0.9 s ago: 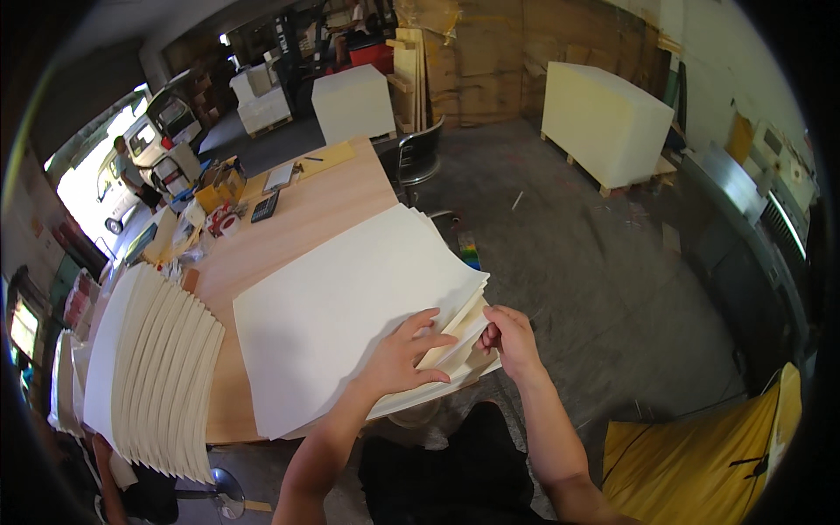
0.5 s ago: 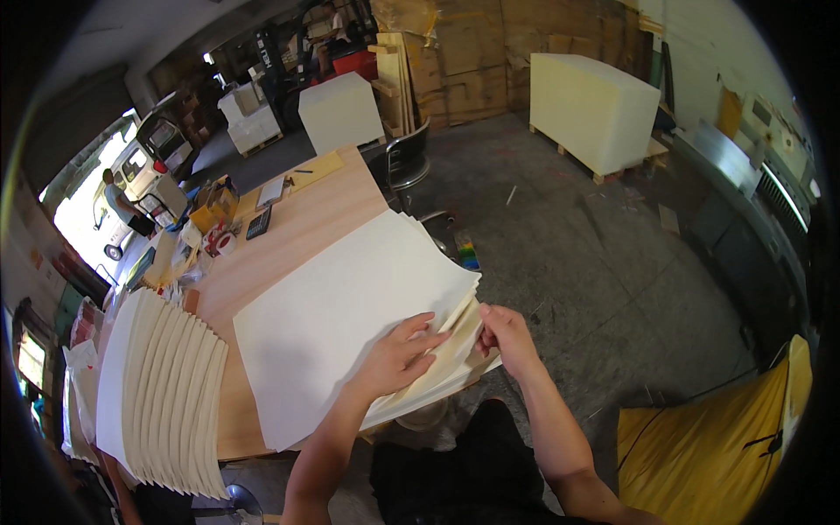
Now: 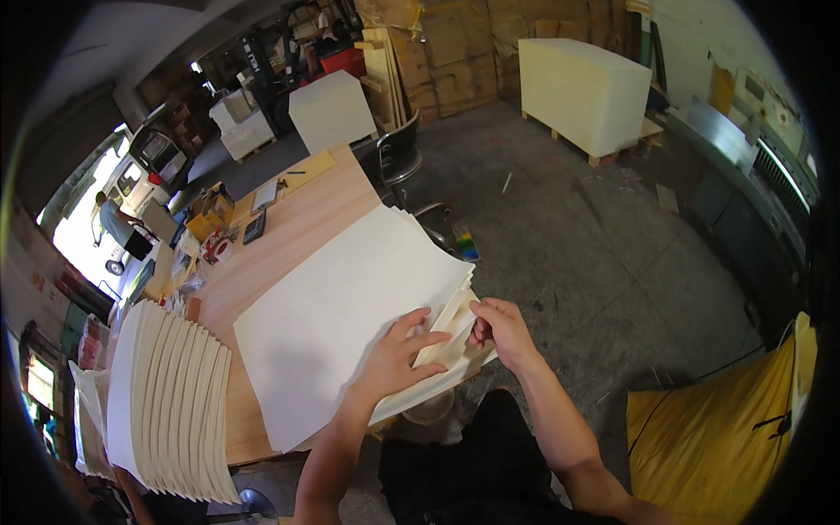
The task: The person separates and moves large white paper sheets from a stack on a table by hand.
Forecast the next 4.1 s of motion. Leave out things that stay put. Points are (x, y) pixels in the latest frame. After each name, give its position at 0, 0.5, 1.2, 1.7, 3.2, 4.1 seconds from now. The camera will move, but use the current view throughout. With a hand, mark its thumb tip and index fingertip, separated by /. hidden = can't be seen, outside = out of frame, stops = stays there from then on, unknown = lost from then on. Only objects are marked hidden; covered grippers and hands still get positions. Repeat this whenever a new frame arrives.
bunch of large white paper sheets: (349, 314) (350, 313) (349, 314) (345, 316) (354, 353) (253, 365)
left hand: (443, 369)/(448, 338) (433, 357)/(445, 337) (440, 363)/(446, 341) (442, 369)/(447, 342) (347, 458)/(336, 443) (289, 479)/(272, 458)
right hand: (474, 301)/(480, 324) (474, 301)/(480, 325) (479, 301)/(483, 324) (463, 366)/(467, 354) (473, 363)/(466, 338) (351, 360)/(349, 336)

